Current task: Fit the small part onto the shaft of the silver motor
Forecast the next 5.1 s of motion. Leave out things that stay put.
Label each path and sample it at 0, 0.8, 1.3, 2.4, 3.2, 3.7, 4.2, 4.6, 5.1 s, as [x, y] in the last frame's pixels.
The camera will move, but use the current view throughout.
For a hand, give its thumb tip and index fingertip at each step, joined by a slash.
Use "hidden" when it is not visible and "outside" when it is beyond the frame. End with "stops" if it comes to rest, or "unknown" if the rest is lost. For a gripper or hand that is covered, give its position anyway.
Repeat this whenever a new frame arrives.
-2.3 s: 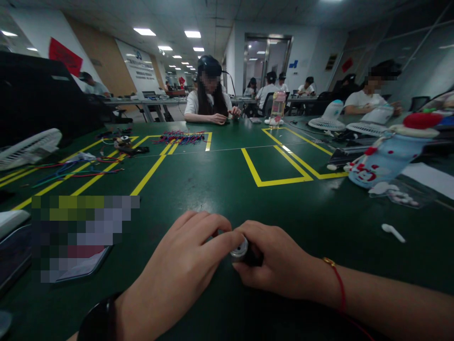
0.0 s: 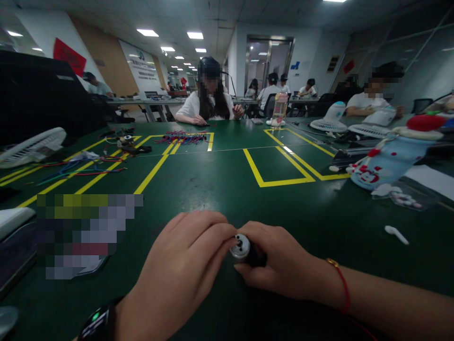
small metal pinion gear: [237, 237] [223, 249] [227, 239] [240, 243] [240, 243] [240, 243] [240, 243] [240, 243] [235, 243]
left hand: [227, 242]/[237, 239] [200, 220]/[204, 221] [222, 243]/[231, 242] [214, 248]/[228, 231] [222, 246]/[234, 234] [219, 249]/[231, 248] [209, 235]/[219, 226] [208, 247]/[214, 232] [230, 244]/[240, 241]

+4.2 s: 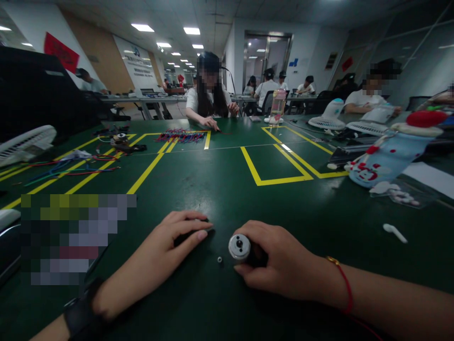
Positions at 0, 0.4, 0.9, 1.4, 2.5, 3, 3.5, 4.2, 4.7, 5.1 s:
small metal pinion gear: [220, 260] [220, 260] [230, 244] [235, 248] [238, 244] [235, 243] [221, 259] [218, 263] [218, 262] [225, 238]
left hand: [204, 236]/[215, 226] [203, 248]/[210, 232] [226, 246]/[236, 242] [232, 252]/[244, 249] [195, 211]/[200, 215] [229, 245]/[239, 243] [217, 258]/[223, 261] [193, 211]/[197, 215] [215, 265]/[220, 262] [217, 240]/[224, 243]

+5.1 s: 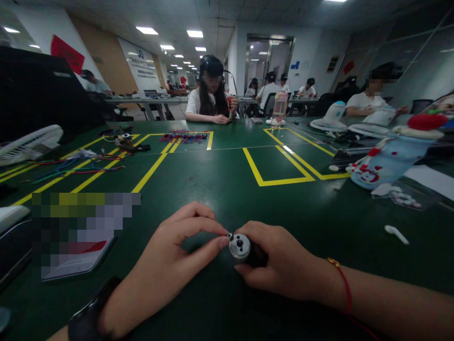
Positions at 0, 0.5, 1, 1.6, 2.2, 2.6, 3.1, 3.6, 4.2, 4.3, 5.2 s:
small metal pinion gear: [230, 236] [238, 240] [239, 243] [239, 243] [220, 254] [222, 260] [221, 260] [221, 260] [238, 248] [237, 244] [240, 244]
left hand: [222, 237]/[228, 240] [229, 242]/[238, 243] [196, 208]/[199, 215] [226, 239]/[234, 233] [217, 251]/[226, 254] [220, 261]/[229, 258] [207, 227]/[210, 228] [210, 260]/[219, 236] [232, 250]/[249, 246] [234, 248]/[248, 243] [197, 216]/[200, 213]

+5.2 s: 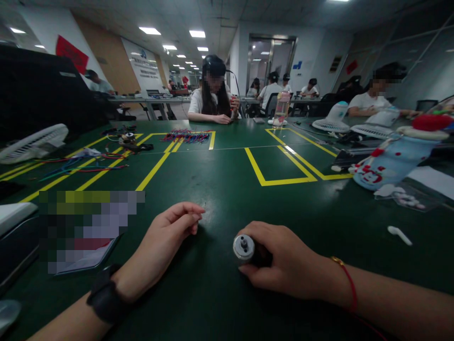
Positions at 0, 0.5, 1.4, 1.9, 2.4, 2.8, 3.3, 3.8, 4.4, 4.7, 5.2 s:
small metal pinion gear: [243, 243] [243, 243] [243, 243] [243, 243] [243, 243] [229, 231] [240, 241] [242, 243] [242, 243] [240, 239] [228, 262]
left hand: [201, 215]/[204, 212] [225, 245]/[231, 209] [227, 260]/[233, 256] [193, 203]/[197, 202] [221, 254]/[221, 247] [224, 232]/[231, 235] [233, 241]/[243, 241] [203, 208]/[202, 216] [231, 241]/[240, 235] [232, 235]/[241, 236] [228, 266]/[232, 267]

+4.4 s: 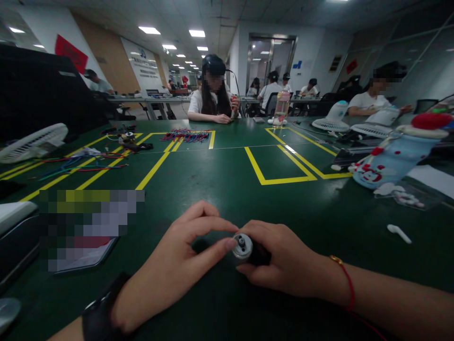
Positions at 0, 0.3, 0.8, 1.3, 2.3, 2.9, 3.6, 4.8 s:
small metal pinion gear: [241, 242] [240, 237] [228, 261] [226, 261] [237, 238] [241, 244] [241, 244] [226, 259]
left hand: [231, 239]/[239, 234] [232, 234]/[240, 235] [228, 264]/[231, 265] [203, 209]/[206, 213] [231, 240]/[238, 239] [226, 233]/[235, 230] [204, 209]/[206, 217] [226, 264]/[230, 263]

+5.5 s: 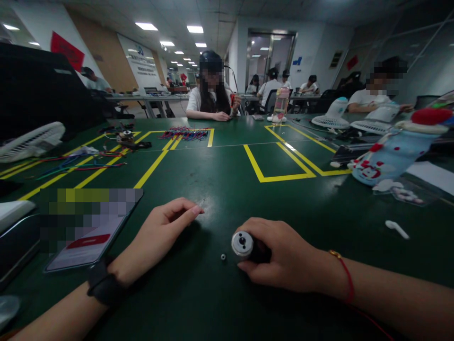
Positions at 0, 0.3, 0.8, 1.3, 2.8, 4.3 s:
small metal pinion gear: [223, 257] [223, 257] [235, 236] [238, 242] [223, 250] [226, 257]
left hand: [202, 209]/[203, 217] [217, 261]/[221, 244] [229, 239]/[235, 239] [215, 220]/[220, 224] [222, 250]/[226, 252] [225, 261]/[227, 260]

